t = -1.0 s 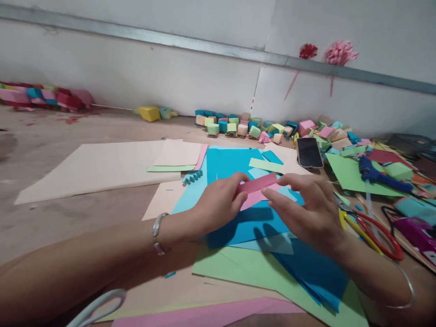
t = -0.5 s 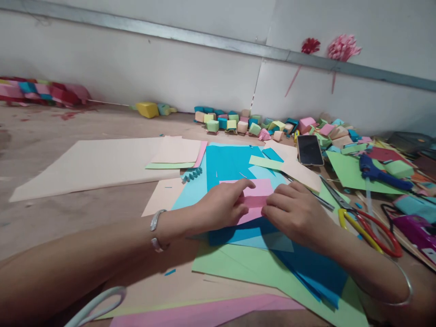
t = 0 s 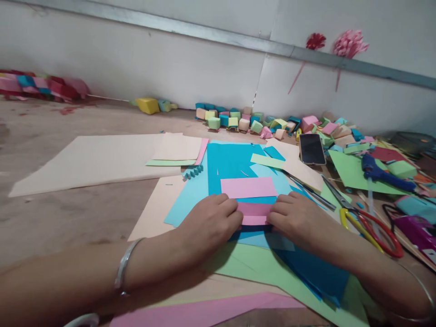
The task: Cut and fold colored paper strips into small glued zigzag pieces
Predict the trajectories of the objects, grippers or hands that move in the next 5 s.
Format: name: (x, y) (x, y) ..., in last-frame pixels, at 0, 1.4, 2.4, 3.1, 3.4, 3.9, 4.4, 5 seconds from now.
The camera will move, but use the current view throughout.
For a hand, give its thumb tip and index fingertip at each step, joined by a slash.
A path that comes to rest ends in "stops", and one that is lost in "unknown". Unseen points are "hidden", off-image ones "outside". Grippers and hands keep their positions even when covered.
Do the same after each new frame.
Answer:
left hand: (237, 228)/(232, 230) (236, 216)/(224, 222) (235, 217)/(226, 223) (246, 223)/(247, 228) (248, 232)/(250, 232) (251, 235)/(250, 233) (208, 241)/(204, 260) (237, 211)/(236, 211)
right hand: (271, 225)/(276, 228) (269, 220)/(279, 227) (275, 221)/(285, 222) (276, 217)/(278, 221) (275, 238)/(266, 236) (291, 244)/(277, 236) (282, 245)/(272, 245) (275, 229)/(269, 235)

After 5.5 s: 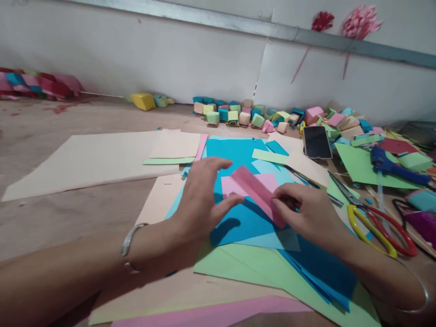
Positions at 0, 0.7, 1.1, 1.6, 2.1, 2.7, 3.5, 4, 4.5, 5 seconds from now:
folded pink paper strip: (259, 193) (244, 211) (250, 215) (250, 211) (251, 211) (249, 211) (256, 212) stops
left hand: (241, 194)/(233, 173) (241, 207)/(249, 193) (248, 228)/(233, 230) (229, 207)/(223, 217) (234, 207)/(221, 216) (234, 210)/(232, 218) (237, 217)/(239, 224) (226, 226)/(220, 241) (235, 215)/(227, 218) (232, 211)/(232, 219)
right hand: (276, 200)/(275, 206) (272, 206)/(263, 209) (265, 216)/(264, 224) (269, 214)/(277, 226) (268, 212)/(277, 222) (265, 215)/(264, 217) (294, 232)/(294, 242) (284, 231)/(272, 233) (276, 224)/(275, 229) (273, 214)/(273, 223)

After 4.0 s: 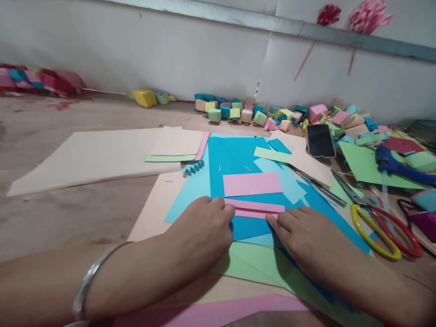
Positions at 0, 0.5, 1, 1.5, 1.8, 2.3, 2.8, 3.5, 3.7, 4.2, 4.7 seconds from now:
folded pink paper strip: (253, 210) (254, 210) (255, 209) (252, 204) (251, 203) (251, 208) (252, 214) (254, 191) (255, 191) (281, 159) (234, 203)
left hand: (227, 223)/(221, 239) (236, 213)/(228, 216) (233, 209)/(232, 217) (235, 208)/(239, 212) (235, 205)/(233, 211) (237, 206)/(240, 204) (245, 211)/(239, 217) (234, 196)/(231, 200) (233, 193)/(227, 197) (237, 181)/(234, 193) (253, 196)/(255, 198)
right hand: (285, 229)/(273, 231) (278, 222)/(276, 227) (275, 212)/(274, 222) (273, 207)/(270, 214) (265, 204)/(269, 210) (267, 208)/(270, 211) (256, 214)/(250, 212) (283, 188)/(270, 189) (294, 187)/(273, 186) (303, 177)/(292, 179) (267, 228)/(257, 224)

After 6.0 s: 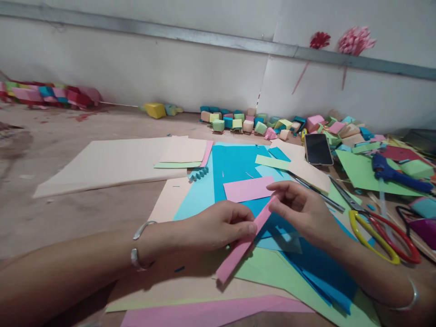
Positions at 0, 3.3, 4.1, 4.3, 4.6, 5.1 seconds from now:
folded pink paper strip: (248, 238) (245, 208) (256, 246) (260, 245) (263, 239) (255, 224)
left hand: (259, 228)/(252, 238) (259, 211)/(254, 214) (268, 254)/(260, 236) (269, 237)/(263, 233) (255, 204)/(248, 216) (251, 200)/(249, 206)
right hand: (269, 205)/(266, 192) (292, 249)/(283, 248) (269, 242)/(260, 240) (267, 236)/(260, 240) (268, 233)/(259, 240) (264, 230)/(260, 237)

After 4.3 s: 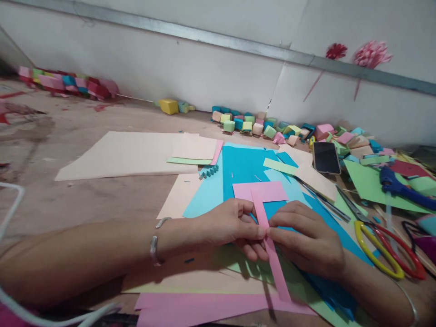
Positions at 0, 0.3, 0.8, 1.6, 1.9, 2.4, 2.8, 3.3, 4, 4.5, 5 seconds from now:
folded pink paper strip: (269, 243) (271, 238) (263, 224) (290, 260) (261, 223) (265, 231) (268, 237) (264, 207) (275, 217) (266, 205) (263, 211)
left hand: (279, 236)/(271, 233) (265, 204)/(257, 215) (261, 200)/(258, 206) (265, 223)/(267, 224) (270, 231)/(266, 224) (266, 228)/(264, 228) (267, 223)/(267, 229) (248, 184)/(248, 189) (251, 184)/(249, 191) (256, 200)/(263, 200) (258, 214)/(269, 205)
right hand: (276, 236)/(269, 239) (276, 234)/(268, 239) (272, 230)/(267, 236) (267, 223)/(266, 227) (269, 227)/(267, 234) (268, 229)/(269, 238) (266, 228)/(269, 235) (270, 217)/(272, 229) (281, 229)/(269, 222) (276, 209)/(277, 230) (273, 214)/(289, 235)

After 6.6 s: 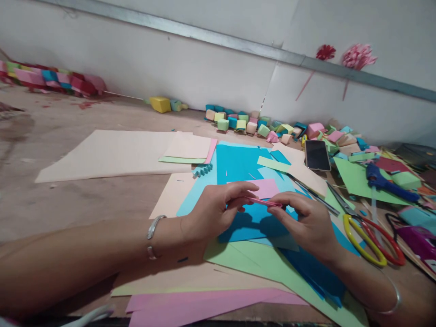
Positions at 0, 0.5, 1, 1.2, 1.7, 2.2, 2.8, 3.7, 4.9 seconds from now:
folded pink paper strip: (263, 203) (263, 201) (260, 204) (259, 206) (259, 211) (261, 216) (263, 218) (253, 223) (257, 224)
left hand: (242, 205)/(258, 191) (245, 202)/(257, 192) (251, 200)/(256, 192) (251, 205)/(258, 204) (251, 212)/(254, 219) (255, 220)/(256, 226) (259, 224)/(257, 228) (259, 221)/(245, 240) (258, 220)/(253, 232)
right hand: (271, 207)/(268, 206) (272, 204)/(271, 204) (272, 206)/(271, 211) (272, 206)/(270, 212) (267, 213)/(266, 217) (265, 218)/(264, 225) (268, 219)/(264, 224) (264, 216)/(260, 219) (259, 218)/(260, 218)

